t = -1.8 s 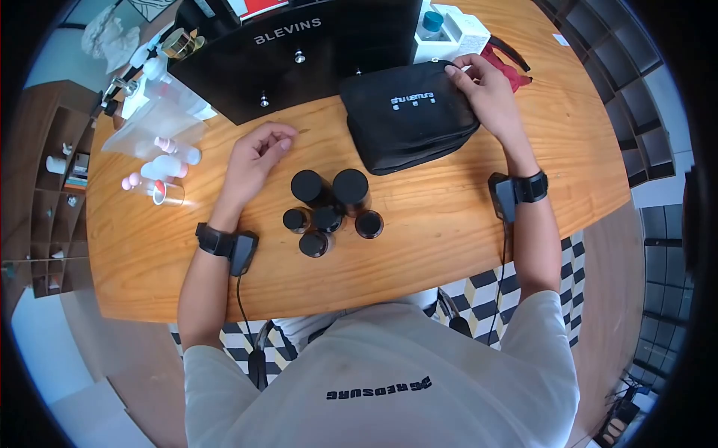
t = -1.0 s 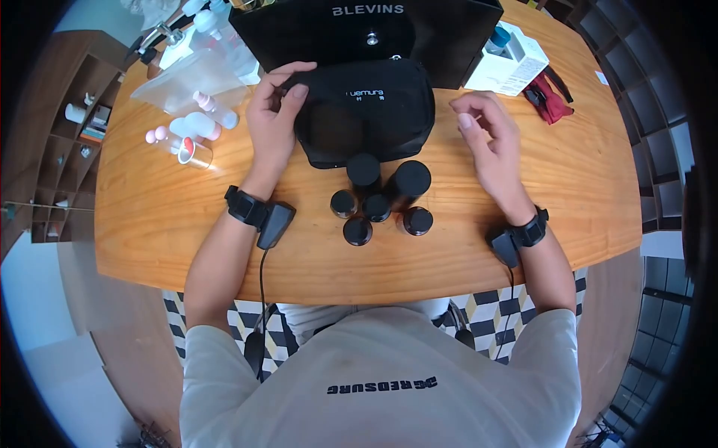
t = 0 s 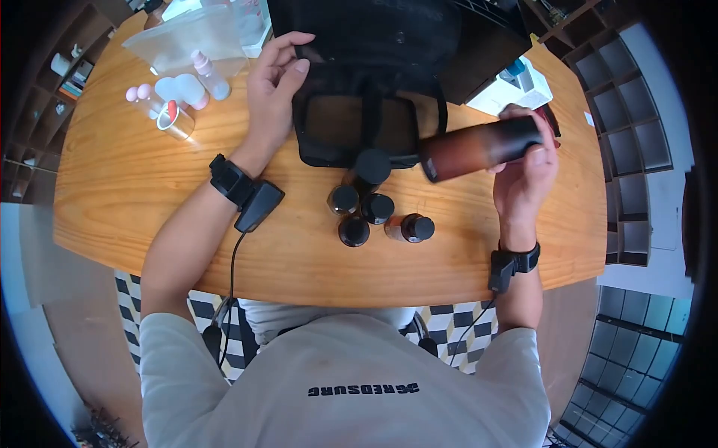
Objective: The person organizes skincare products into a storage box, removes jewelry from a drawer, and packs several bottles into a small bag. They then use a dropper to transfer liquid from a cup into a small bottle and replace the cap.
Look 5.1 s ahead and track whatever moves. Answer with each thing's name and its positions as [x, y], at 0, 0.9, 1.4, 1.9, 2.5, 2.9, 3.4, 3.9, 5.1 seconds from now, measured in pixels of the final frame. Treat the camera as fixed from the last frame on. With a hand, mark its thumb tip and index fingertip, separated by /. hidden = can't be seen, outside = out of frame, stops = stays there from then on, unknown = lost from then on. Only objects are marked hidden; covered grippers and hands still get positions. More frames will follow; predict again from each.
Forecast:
large brown bottle with black cap: [480, 148] [411, 119] [408, 118] stops
small amber bottle with black cap: [409, 227] [409, 227] [409, 227] [409, 227] [411, 223] [458, 113] [411, 124] [411, 124] hidden
small dark bottle with white label: [376, 208] [376, 208] [376, 208] [376, 208] [376, 208] [376, 208] [376, 208] [383, 206] [407, 112]
left hand: [307, 61]/[308, 36] [327, 73]/[330, 33] [329, 79]/[333, 33] [327, 79]/[334, 32] [332, 83]/[333, 27] stops
right hand: [530, 152]/[515, 108] [427, 156]/[401, 114] [416, 153]/[422, 137] [395, 179]/[409, 146] [412, 244]/[412, 213] [461, 126]/[474, 108] [429, 139]/[437, 119] [384, 227]/[394, 198] [373, 204]/[368, 156]

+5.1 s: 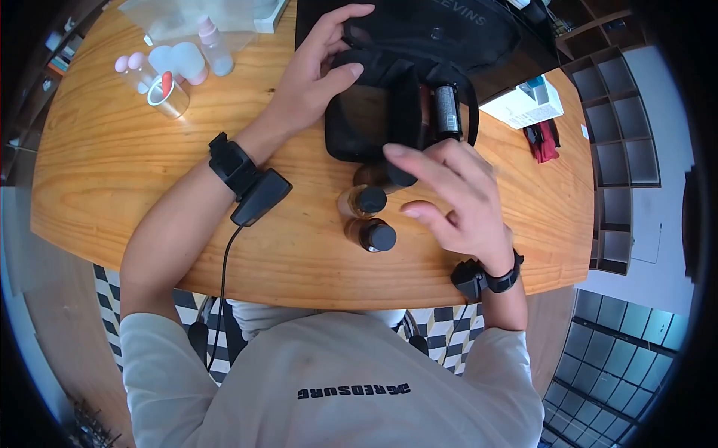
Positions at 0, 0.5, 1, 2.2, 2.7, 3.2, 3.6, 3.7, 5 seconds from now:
black mesh cosmetic bag: [402, 96] [401, 97] [398, 95] [400, 100] [398, 100] [402, 99] [404, 99] [405, 99] [417, 150]
large brown bottle with black cap: [384, 175] [427, 190] [393, 100] [377, 125] [377, 125] [377, 125] [377, 125] [377, 125] hidden
small yellowish bottle with white label: [361, 202] [361, 202] [361, 202] [399, 94] [352, 105] [352, 105] [352, 105] [352, 105] hidden
small brown bottle with black cap: [371, 234] [371, 234] [371, 234] [371, 234] [371, 234] [363, 237] [432, 105] [420, 94] hidden
left hand: [362, 68]/[369, 7] [364, 70]/[371, 11] [357, 71]/[369, 12] [360, 61]/[368, 6] [350, 55]/[369, 4] [349, 60]/[366, 5] [350, 62]/outside [352, 61]/outside [389, 87]/[409, 82]
right hand: [401, 207]/[402, 155] [422, 197]/[440, 162] [392, 105]/[386, 77] [434, 85]/[436, 79] [379, 120]/[385, 106] [375, 251]/[372, 222] [436, 115]/[447, 83] [413, 104]/[428, 77] [478, 141]/[473, 79]

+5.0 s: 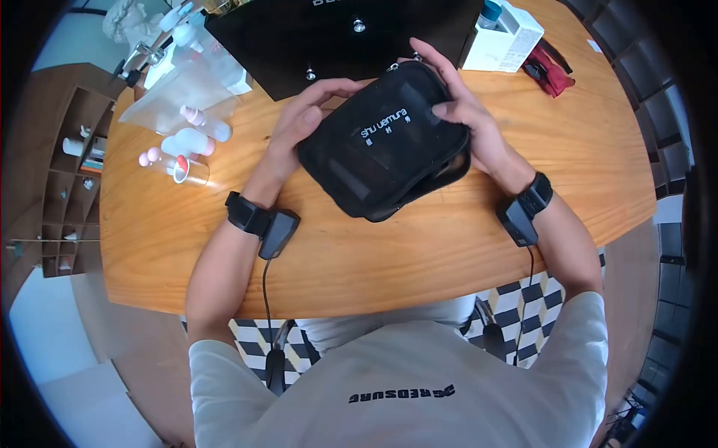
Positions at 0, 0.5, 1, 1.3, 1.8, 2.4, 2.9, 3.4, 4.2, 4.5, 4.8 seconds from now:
black mesh cosmetic bag: [385, 141] [394, 208] [390, 237] [389, 235] [386, 238] [423, 233] [445, 203] [441, 207] [417, 211] [408, 213] [402, 200]
left hand: [312, 104]/[355, 82] [374, 146]/[393, 125] [394, 174]/[412, 165] [397, 176]/[415, 151] [378, 156]/[386, 168] [395, 151]/[386, 172] [361, 176]/[343, 193] [390, 137]/[376, 159] [394, 140]/[357, 171] [388, 134]/[366, 157] [350, 159]/[318, 180]
right hand: [442, 103]/[413, 46] [428, 96]/[387, 97] [415, 160]/[407, 152] [421, 155]/[427, 148] [432, 145]/[437, 140] [406, 127]/[411, 130] [426, 105]/[428, 112] [416, 118]/[418, 122] [415, 107]/[410, 113] [418, 107]/[415, 112] [427, 98]/[432, 105]

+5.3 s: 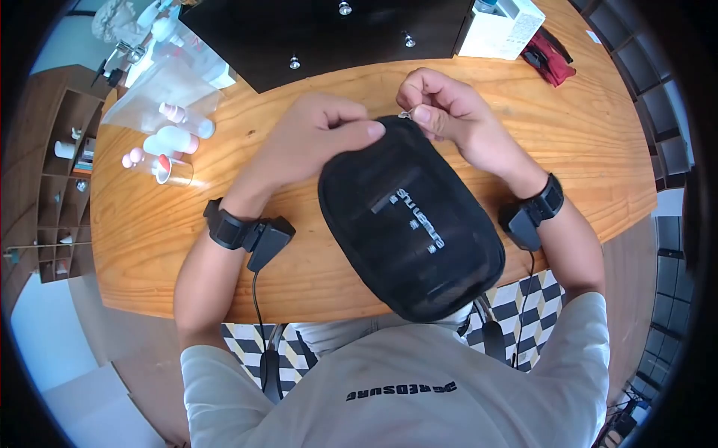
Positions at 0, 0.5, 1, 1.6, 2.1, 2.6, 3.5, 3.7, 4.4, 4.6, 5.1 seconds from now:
black mesh cosmetic bag: [411, 218] [370, 152] [498, 96] [515, 75] stops
bunch of red and black headbands: [550, 57] [550, 57] [550, 57] [550, 57] [550, 57] [550, 57] hidden hidden [552, 32] [552, 33] hidden
left hand: [381, 128]/[347, 150] [311, 87]/[318, 106] [401, 176]/[427, 145] [394, 189]/[418, 176] [394, 192]/[413, 179] [392, 191]/[411, 181] [392, 192]/[412, 180] [392, 192]/[411, 181] [392, 191]/[409, 181] stops
right hand: [408, 109]/[409, 111] [440, 157]/[472, 158] [534, 60]/[545, 67] [546, 40]/[550, 52] [546, 35]/[541, 46] [557, 29]/[538, 34] [564, 20]/[525, 18] [556, 21]/[517, 24] [562, 36]/[552, 32] [545, 58]/[547, 35] [595, 22]/[608, 9]

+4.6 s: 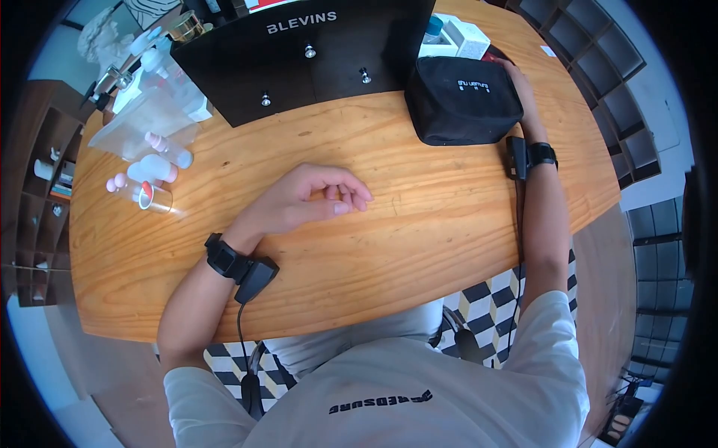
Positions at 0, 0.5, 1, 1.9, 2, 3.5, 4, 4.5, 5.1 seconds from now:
bunch of red and black headbands: [495, 56] [555, 22] [348, 33] [332, 62] [334, 65] [321, 64] stops
small clear spray bottle: [178, 156] [178, 156] [178, 156] [178, 156] [178, 156] [182, 151] [189, 166] [202, 176] [193, 183]
pink spray pump with tube: [157, 141] [157, 141] [157, 141] [157, 141] [157, 141] [159, 139] [166, 146] [182, 145] [172, 168]
left hand: [349, 210]/[366, 201] [346, 210]/[362, 201] [347, 210]/[364, 199] [346, 211]/[364, 201] [346, 211]/[364, 201] [179, 188]/[190, 187] [193, 190]/[165, 163] [210, 179]/[196, 159] [204, 183]/[205, 188]
right hand: [494, 79]/[497, 58] [536, 38]/[551, 23] [393, 94]/[380, 23] [353, 119]/[349, 61] [352, 118]/[351, 57] [178, 168]/[180, 135] [173, 181]/[175, 148] [177, 157]/[185, 149] [176, 178]/[173, 165]

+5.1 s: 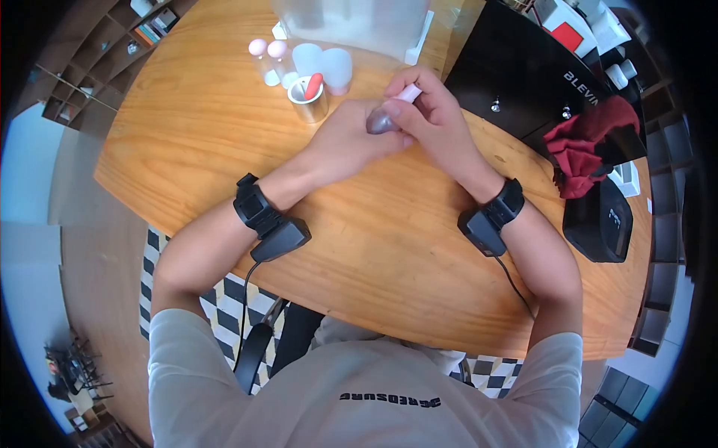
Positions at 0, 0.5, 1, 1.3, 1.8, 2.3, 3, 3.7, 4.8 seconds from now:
small clear spray bottle: [380, 120] [381, 119] [374, 125] [375, 126] [371, 122] [366, 118] [365, 115] [366, 127] [363, 143]
pink spray pump with tube: [406, 96] [405, 93] [399, 100] [399, 105] [416, 87] [447, 77] [457, 79] [406, 69] [376, 85]
left hand: [413, 136]/[401, 139] [406, 139]/[390, 135] [402, 141]/[388, 129] [403, 146]/[386, 135] [397, 146]/[379, 139] [395, 140]/[381, 127] [393, 138]/[378, 121] [393, 162]/[391, 121] [387, 170]/[387, 149]
right hand: [387, 105]/[387, 88] [388, 113]/[384, 77] [384, 116]/[387, 102] [391, 116]/[385, 84] [405, 101]/[402, 86] [436, 78]/[441, 69] [449, 75]/[451, 68] [420, 67]/[413, 57] [385, 99]/[390, 78]

